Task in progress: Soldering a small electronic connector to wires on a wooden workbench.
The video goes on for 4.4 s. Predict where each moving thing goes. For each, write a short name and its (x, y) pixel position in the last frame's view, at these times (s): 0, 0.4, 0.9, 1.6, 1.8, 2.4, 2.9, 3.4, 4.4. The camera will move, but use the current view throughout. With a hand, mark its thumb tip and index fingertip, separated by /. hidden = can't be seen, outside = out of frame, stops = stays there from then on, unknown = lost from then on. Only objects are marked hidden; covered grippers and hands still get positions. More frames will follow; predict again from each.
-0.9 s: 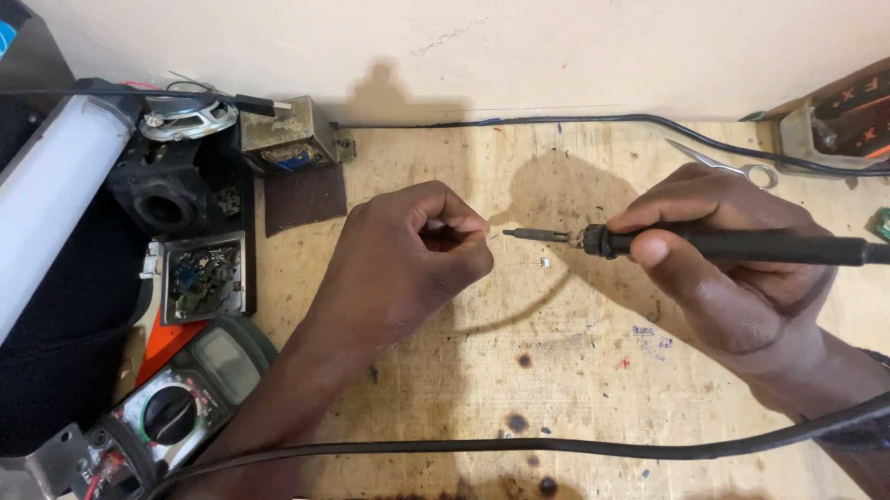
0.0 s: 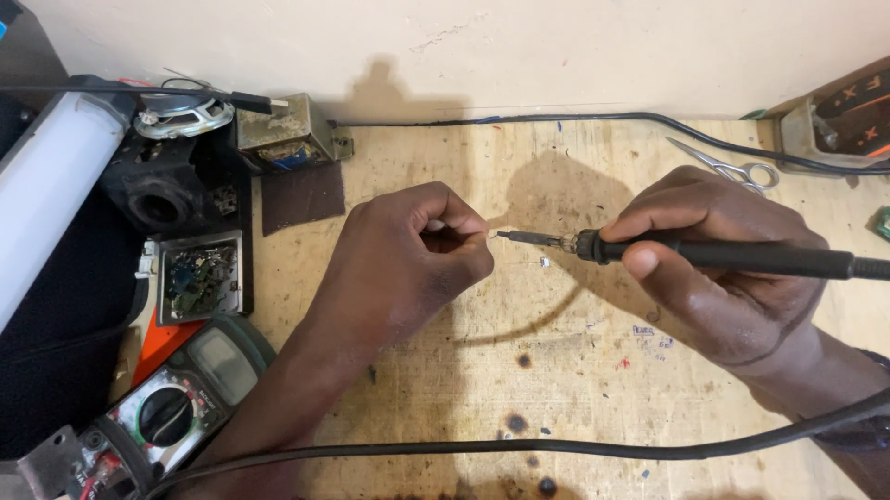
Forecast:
black soldering iron: (688, 253) (688, 254) (686, 256) (682, 254) (687, 252) (698, 254) (690, 260) (676, 262) (672, 265)
thin wire: (491, 236) (491, 236) (491, 236) (489, 236) (490, 235) (489, 230) (480, 215) stops
left hand: (483, 249)/(482, 249) (482, 252)/(481, 249) (482, 251)/(484, 248) (481, 250)/(480, 248) (482, 250)/(481, 250) (482, 241)/(480, 255) (477, 231)/(475, 249) stops
right hand: (636, 259)/(619, 227) (634, 258)/(619, 227) (632, 259)/(618, 227) (632, 262)/(618, 227) (632, 253)/(618, 227) (650, 258)/(636, 223) (632, 258)/(622, 233) (623, 264)/(614, 233) (617, 263)/(608, 238)

